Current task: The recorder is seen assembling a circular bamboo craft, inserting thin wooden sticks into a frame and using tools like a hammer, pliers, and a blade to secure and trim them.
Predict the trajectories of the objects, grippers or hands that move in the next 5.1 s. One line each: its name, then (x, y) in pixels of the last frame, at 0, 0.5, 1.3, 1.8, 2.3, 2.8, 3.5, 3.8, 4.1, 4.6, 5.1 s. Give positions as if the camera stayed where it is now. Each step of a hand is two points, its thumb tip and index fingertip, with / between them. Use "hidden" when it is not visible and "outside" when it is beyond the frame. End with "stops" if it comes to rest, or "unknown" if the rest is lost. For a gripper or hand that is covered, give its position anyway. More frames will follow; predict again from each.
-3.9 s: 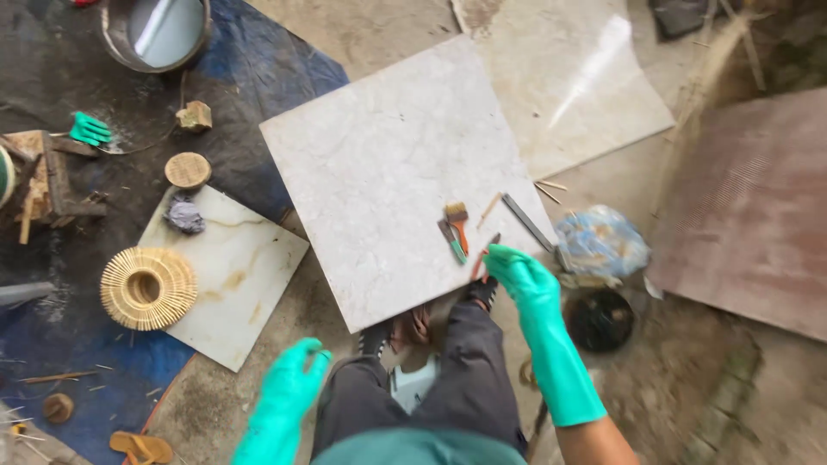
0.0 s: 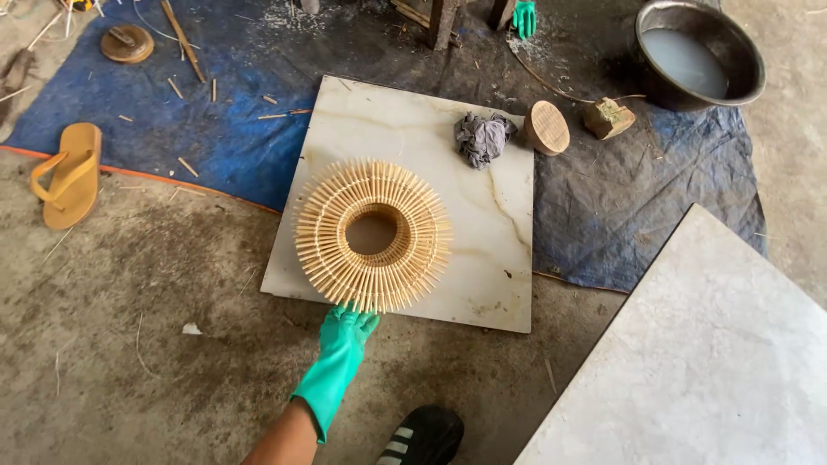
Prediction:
circular bamboo spoke ring: (372, 235) (377, 228) (447, 222) outside outside outside outside outside stops
left hand: (354, 304)/(352, 296) (397, 296)/(388, 250) (459, 328)/(470, 272) outside outside outside outside outside outside outside outside

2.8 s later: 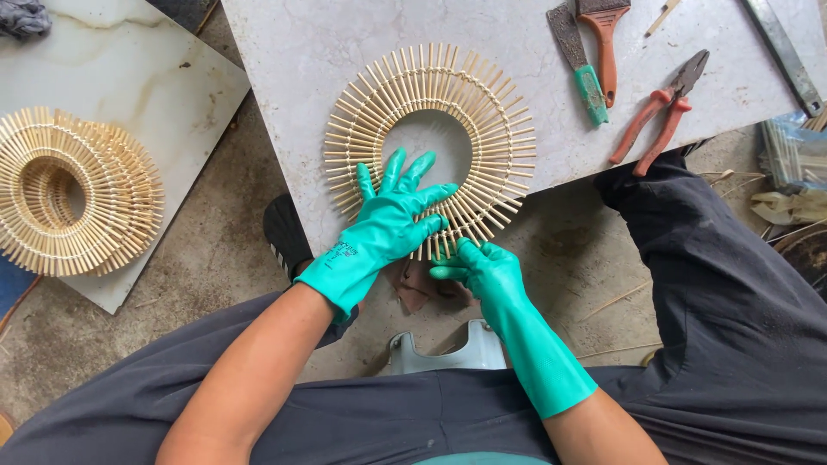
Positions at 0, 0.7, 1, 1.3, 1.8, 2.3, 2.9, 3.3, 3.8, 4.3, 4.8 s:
left hand: (439, 226)/(450, 190) (440, 224)/(453, 190) (424, 222)/(440, 196) (434, 222)/(445, 193) (434, 221)/(441, 194) stops

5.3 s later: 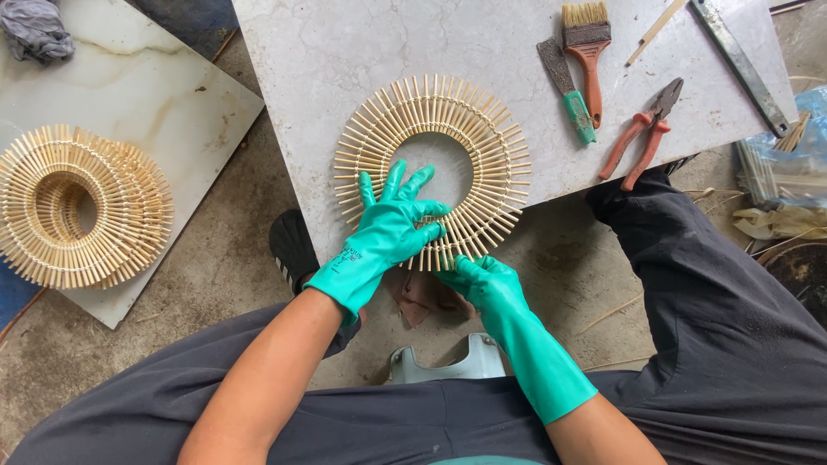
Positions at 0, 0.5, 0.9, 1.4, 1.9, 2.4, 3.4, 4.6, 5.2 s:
left hand: (443, 233)/(444, 213) (443, 234)/(445, 215) (440, 234)/(443, 214) (440, 235)/(444, 212) (441, 233)/(445, 210) (433, 234)/(442, 214) (440, 241)/(449, 215) (444, 244)/(455, 214) (423, 240)/(438, 217)
right hand: (462, 259)/(455, 260) (451, 264)/(444, 264) (456, 260)/(447, 259) (453, 260)/(443, 258) (449, 260)/(436, 257) (463, 256)/(452, 253) (473, 259)/(469, 261) (470, 258)/(459, 254) (478, 253)/(467, 252)

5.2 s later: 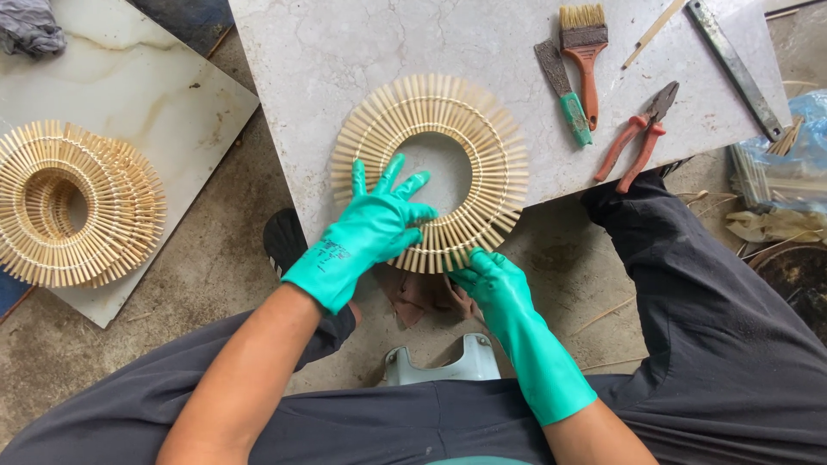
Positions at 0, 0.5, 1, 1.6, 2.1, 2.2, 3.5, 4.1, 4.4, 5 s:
left hand: (419, 239)/(434, 217) (442, 237)/(448, 212) (442, 238)/(448, 215) (433, 239)/(442, 217) (439, 239)/(446, 213) stops

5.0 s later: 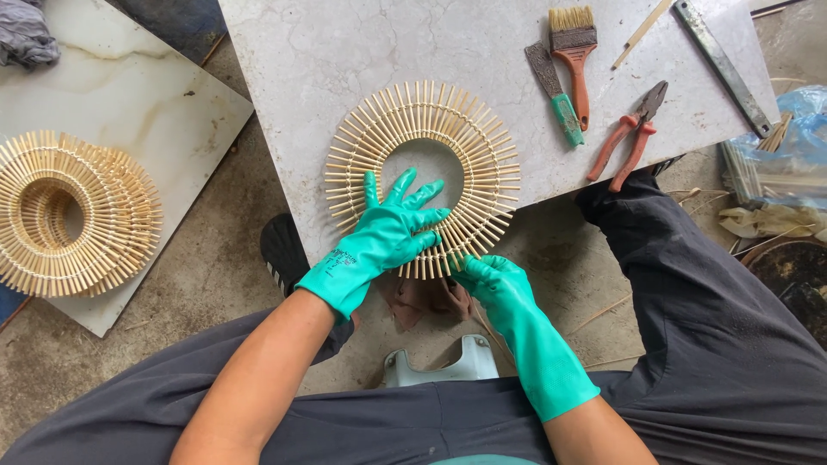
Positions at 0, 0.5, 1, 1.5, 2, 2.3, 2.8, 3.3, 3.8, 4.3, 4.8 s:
left hand: (435, 240)/(446, 214) (435, 240)/(445, 211) (414, 244)/(426, 224) (433, 243)/(439, 210) (414, 240)/(430, 216) (431, 243)/(436, 209) (413, 241)/(428, 214) (427, 242)/(434, 212) (418, 240)/(431, 219) stops
right hand: (470, 259)/(465, 260) (474, 260)/(469, 261) (474, 249)/(464, 253) (471, 251)/(463, 252) (469, 258)/(463, 258) (464, 258)/(458, 258) (459, 259)/(454, 262) (466, 256)/(459, 258) (464, 260)/(458, 262) (467, 258)/(460, 261) (461, 263)/(450, 266)

